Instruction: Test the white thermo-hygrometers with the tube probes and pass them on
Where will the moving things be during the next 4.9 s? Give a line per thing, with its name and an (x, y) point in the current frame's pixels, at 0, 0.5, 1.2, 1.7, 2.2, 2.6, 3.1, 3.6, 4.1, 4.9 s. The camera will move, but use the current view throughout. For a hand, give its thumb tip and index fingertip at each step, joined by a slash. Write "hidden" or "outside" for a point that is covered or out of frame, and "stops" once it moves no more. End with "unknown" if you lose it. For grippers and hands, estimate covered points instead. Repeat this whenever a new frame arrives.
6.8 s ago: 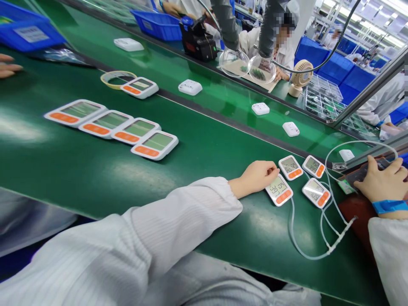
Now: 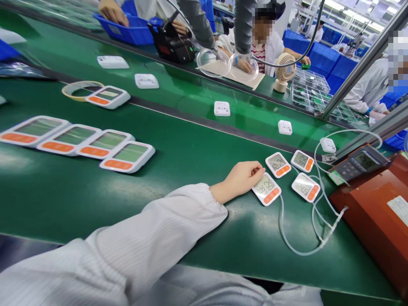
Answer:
white thermo-hygrometer with orange buttons: (266, 189) (266, 189) (268, 193) (273, 185) (273, 182) (271, 176) (257, 150) stops
white thermo-hygrometer with orange buttons: (305, 187) (305, 187) (305, 187) (305, 187) (305, 187) (305, 187) (303, 186) (282, 191) (273, 183) (243, 142)
branched translucent probe tubing: (317, 222) (317, 222) (288, 238) (279, 239) (279, 240) (272, 245) (313, 222) (281, 259) (280, 260) (278, 258)
left hand: (264, 170)/(261, 178) (266, 173)/(263, 178) (277, 197)/(278, 170) (278, 188)/(282, 176) (275, 196)/(278, 169) (272, 185)/(272, 162) (256, 160)/(255, 143) (280, 202)/(284, 184) (275, 185)/(279, 173) (244, 146)/(242, 140)

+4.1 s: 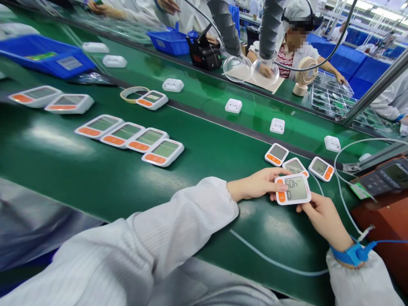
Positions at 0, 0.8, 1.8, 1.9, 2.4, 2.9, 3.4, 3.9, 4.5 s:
white thermo-hygrometer with orange buttons: (277, 155) (277, 155) (277, 155) (277, 155) (277, 155) (277, 155) (277, 155) (277, 155) (258, 143)
white thermo-hygrometer with orange buttons: (293, 190) (262, 144) stops
white thermo-hygrometer with orange buttons: (295, 167) (295, 172) (286, 173) (277, 155) (248, 137) (245, 140) stops
white thermo-hygrometer with orange buttons: (321, 169) (321, 169) (321, 169) (321, 169) (319, 168) (304, 177) (286, 178) (250, 124) (221, 125)
branched translucent probe tubing: (293, 271) (290, 268) (291, 268) (288, 187) (308, 203) (339, 204) (337, 205) (302, 189) (273, 260)
left hand: (293, 192)/(297, 178) (261, 149)/(260, 142) (287, 181)/(288, 165) (279, 164)/(278, 150) (242, 136)/(244, 139) (298, 190)/(300, 176) (292, 175)/(289, 178) (251, 133)/(248, 119) (236, 126)/(233, 129)
right hand: (301, 201)/(299, 211) (291, 176)/(301, 166) (292, 185)/(289, 186) (289, 187)/(287, 180) (312, 173)/(328, 159) (296, 181)/(314, 162) (295, 183)/(290, 187) (298, 180)/(300, 175) (265, 153)/(268, 141)

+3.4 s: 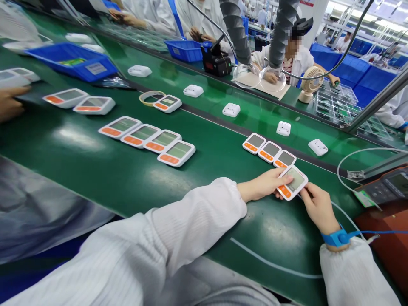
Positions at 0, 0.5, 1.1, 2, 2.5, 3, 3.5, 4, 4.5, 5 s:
white thermo-hygrometer with orange buttons: (285, 159) (285, 159) (267, 147) (284, 126) stops
white thermo-hygrometer with orange buttons: (254, 143) (254, 143) (254, 143) (254, 143) (265, 135) (329, 140) (315, 137) stops
white thermo-hygrometer with orange buttons: (292, 183) (258, 130) (230, 129) (248, 143) (265, 135) (317, 135) (304, 131) stops
white thermo-hygrometer with orange buttons: (177, 153) (177, 153) (177, 153) (177, 153) (177, 153) (177, 153) (177, 153) (168, 155) (246, 155) (283, 174)
branched translucent probe tubing: (341, 212) (306, 195) (276, 265) (276, 265) (276, 265) (276, 265) (310, 201) (297, 206) (314, 222) (312, 214)
left hand: (298, 180)/(294, 183) (259, 138)/(256, 124) (244, 131)/(241, 134) (241, 128)/(242, 131) (250, 131)/(251, 132) (250, 133)/(250, 137) (248, 135)/(248, 139) (219, 135)/(203, 128) (253, 165)/(252, 147) (284, 159)/(290, 162)
right hand: (300, 188)/(295, 191) (303, 185)/(305, 181) (271, 157)/(274, 145) (278, 140)/(284, 131) (275, 142)/(271, 132) (317, 143)/(317, 136) (314, 197)/(310, 196) (302, 205)/(293, 198) (319, 195)/(311, 185) (318, 192)/(311, 187)

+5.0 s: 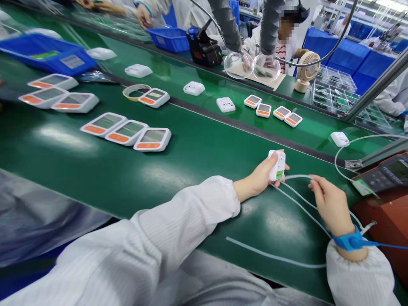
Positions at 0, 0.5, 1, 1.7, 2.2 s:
white thermo-hygrometer with orange buttons: (277, 166) (278, 173) (279, 172) (283, 182) (284, 186)
left hand: (278, 151)/(286, 153) (281, 163)/(292, 164) (287, 168)/(292, 161) (290, 172)/(298, 172) (291, 173)/(300, 175)
right hand: (314, 182)/(308, 177) (313, 184)/(308, 175) (312, 183)/(309, 180) (305, 187)/(301, 184) (298, 190)/(296, 190)

